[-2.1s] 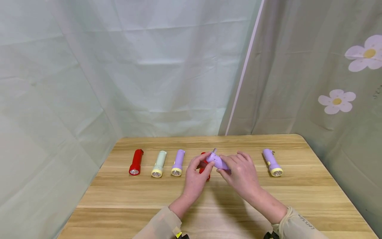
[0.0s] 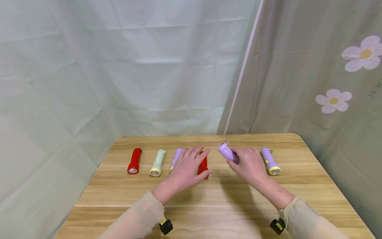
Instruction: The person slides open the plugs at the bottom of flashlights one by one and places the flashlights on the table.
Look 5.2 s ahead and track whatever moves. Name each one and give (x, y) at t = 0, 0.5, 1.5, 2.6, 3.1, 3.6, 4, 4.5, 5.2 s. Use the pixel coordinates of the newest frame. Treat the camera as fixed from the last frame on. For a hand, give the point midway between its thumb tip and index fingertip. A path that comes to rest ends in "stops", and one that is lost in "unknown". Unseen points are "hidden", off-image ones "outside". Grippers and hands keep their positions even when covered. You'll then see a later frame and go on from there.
purple flashlight: (229, 154) (233, 149) (247, 155) (247, 160) stops
left hand: (204, 160) (204, 170) (222, 180) (226, 185) (223, 182) (219, 180) (218, 180) (215, 179) (198, 168)
right hand: (223, 156) (226, 154) (241, 157) (240, 160) (241, 161) (242, 159) (244, 161) (244, 158) (236, 156)

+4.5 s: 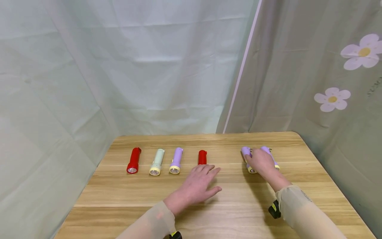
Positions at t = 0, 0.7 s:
left hand: (214, 179) (197, 168)
right hand: (243, 157) (235, 155)

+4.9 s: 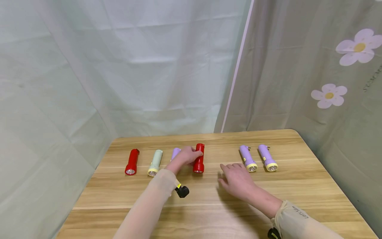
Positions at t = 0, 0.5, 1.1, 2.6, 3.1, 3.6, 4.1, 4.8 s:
right hand: (214, 173) (218, 172) (218, 172) (215, 157) (213, 156) (209, 156) (208, 157) (206, 159)

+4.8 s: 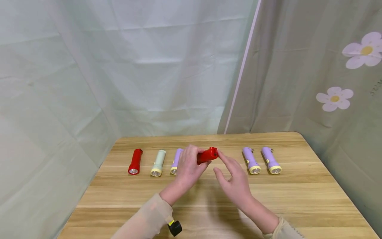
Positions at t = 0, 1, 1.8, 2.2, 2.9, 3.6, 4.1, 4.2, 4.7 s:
red flashlight: (205, 157) (207, 157) (210, 158) (212, 160) stops
left hand: (200, 156) (203, 157) (205, 157) (209, 160) stops

